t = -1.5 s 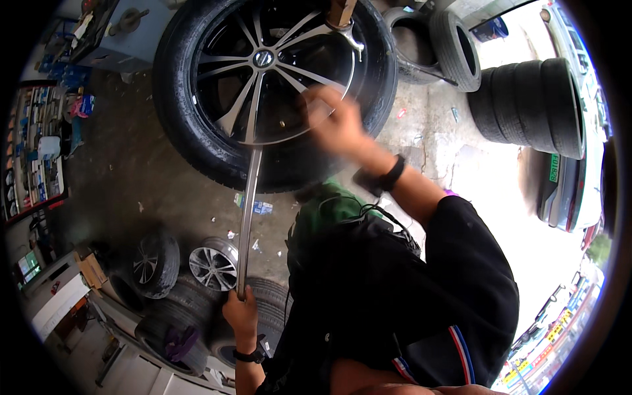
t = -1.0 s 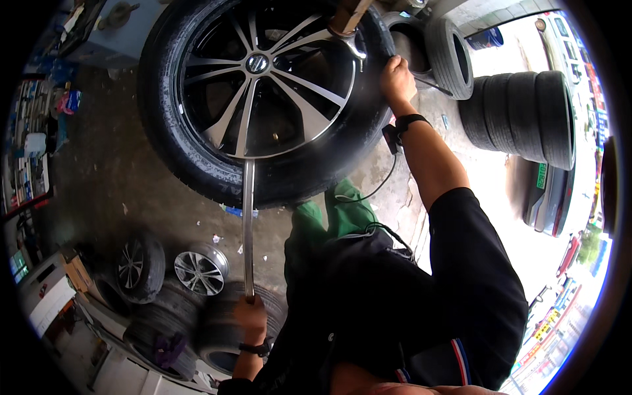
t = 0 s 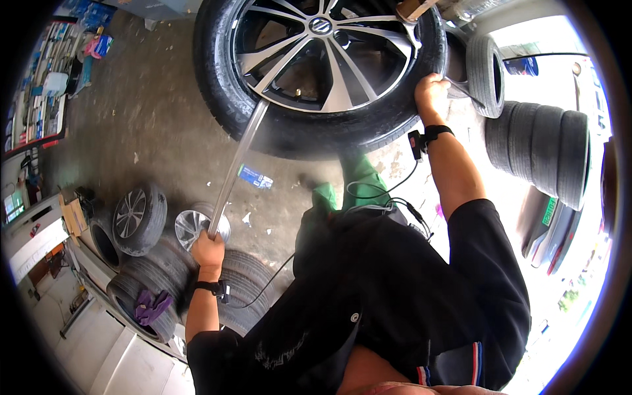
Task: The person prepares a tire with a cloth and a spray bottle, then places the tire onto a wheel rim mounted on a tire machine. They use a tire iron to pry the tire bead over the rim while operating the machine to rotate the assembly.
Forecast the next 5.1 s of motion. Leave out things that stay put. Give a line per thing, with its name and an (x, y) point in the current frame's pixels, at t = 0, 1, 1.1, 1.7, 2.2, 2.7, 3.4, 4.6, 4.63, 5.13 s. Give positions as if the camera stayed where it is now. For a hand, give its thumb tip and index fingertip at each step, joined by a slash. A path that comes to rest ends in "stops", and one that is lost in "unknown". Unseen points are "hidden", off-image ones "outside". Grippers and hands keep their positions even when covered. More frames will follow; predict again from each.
long steel tire iron: (234, 166) (250, 163) (245, 161) (226, 138) (201, 113) (189, 96) (188, 57) (219, 10) (219, 8) outside
black tire on silver-and-black alloy rim: (320, 32) (311, 35) (310, 37) (304, 44) (315, 34) (332, 30) (333, 38) (319, 60) (317, 60) (316, 68)
left hand: (215, 233)/(211, 237) (222, 227)/(216, 231) (217, 222)/(211, 227) (190, 195)/(184, 196) (157, 163)/(154, 164) (139, 123)/(136, 120) (138, 72)/(136, 71) outside outside outside
right hand: (438, 73)/(441, 86) (440, 74)/(450, 83) (444, 77)/(454, 85) (462, 61)/(454, 64) (457, 74)/(464, 77) (443, 109)/(447, 120) (444, 85)/(445, 98) (432, 105)/(434, 115) (431, 110)/(432, 121) (429, 118)/(430, 129)

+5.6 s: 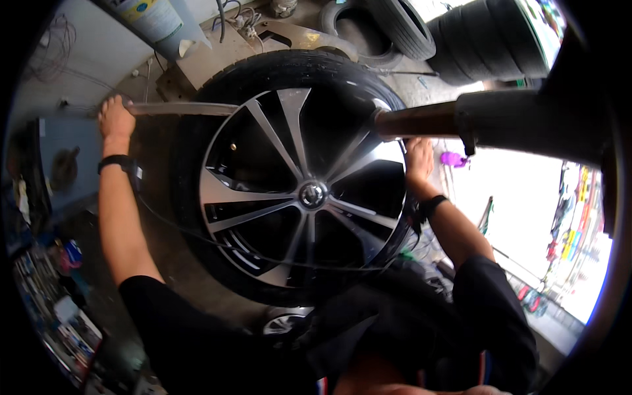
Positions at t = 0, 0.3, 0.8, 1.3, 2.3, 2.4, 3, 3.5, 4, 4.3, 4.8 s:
long steel tire iron: (170, 108) (176, 96) (191, 89) (106, 99) (295, 326) (304, 328) (434, 256) (455, 139) (361, 169) (338, 168) hidden
black tire on silver-and-black alloy rim: (308, 190) (301, 185) (298, 177) (299, 184) stops
left hand: (127, 105)/(119, 98) (140, 93)/(135, 98) (154, 93)/(148, 103) (105, 158)/(103, 168) (328, 330)/(331, 333) (334, 337)/(338, 338) (425, 269)/(420, 270) (369, 206)/(364, 187) (371, 210)/(355, 197) stops
right hand: (416, 132)/(419, 134) (408, 140)/(414, 146) (409, 168)/(415, 170) (398, 195)/(409, 193) unknown

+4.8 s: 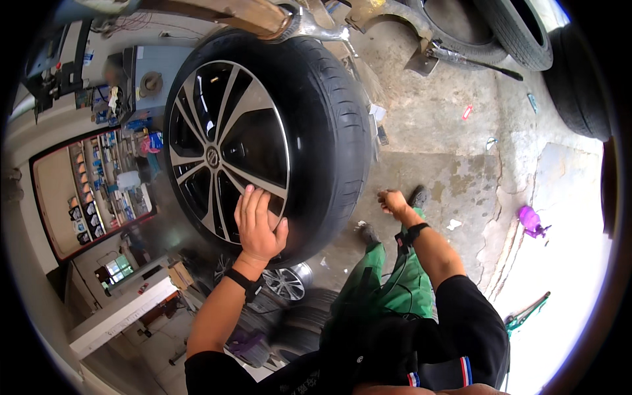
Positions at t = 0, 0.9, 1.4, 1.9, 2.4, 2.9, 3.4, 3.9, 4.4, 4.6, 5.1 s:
tire changer arm with mounting head: (237, 12) (237, 12) (237, 12) (237, 12) (237, 12) (237, 12) (237, 12) (237, 12) (265, 13) hidden hidden
left hand: (286, 217)/(266, 193) (298, 204)/(282, 180) (268, 233)/(265, 220) (254, 237)/(243, 223) (240, 240)/(228, 228) (245, 242)/(226, 232) (244, 239)/(241, 230) (247, 237)/(265, 231) (244, 253)/(265, 247) (244, 247)/(263, 242) (278, 252)/(274, 240)
right hand: (380, 192)/(378, 196) (442, 151)/(435, 150) (449, 112)/(441, 115) (467, 154)/(458, 150) (487, 180)/(478, 173) (477, 188)/(468, 182) (466, 191)/(458, 182) (360, 59)/(399, 47) (357, 40)/(369, 47) (383, 14)/(396, 11) (369, 121)/(370, 128)

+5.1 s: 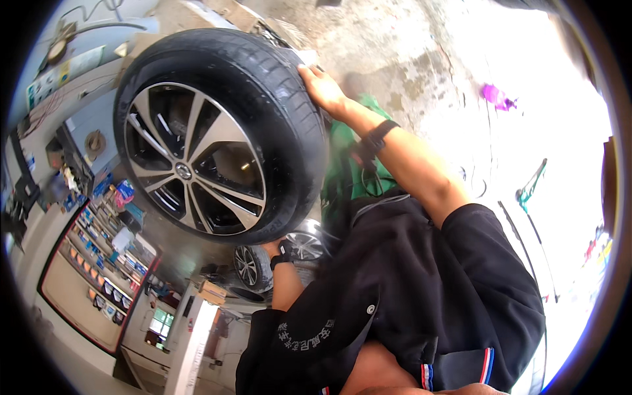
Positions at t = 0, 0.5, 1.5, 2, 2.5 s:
black tire on silver-and-black alloy rim: (193, 164) (197, 164) (184, 166) (178, 165) (195, 165)
left hand: (280, 221)/(271, 213) (277, 223)/(270, 215) (286, 222)/(282, 216) (289, 224)/(286, 219) (291, 214)/(289, 206)
right hand: (302, 68)/(306, 73) (296, 67)/(287, 80) (273, 31)/(263, 51) (250, 25)/(245, 44) (259, 22)/(253, 43)

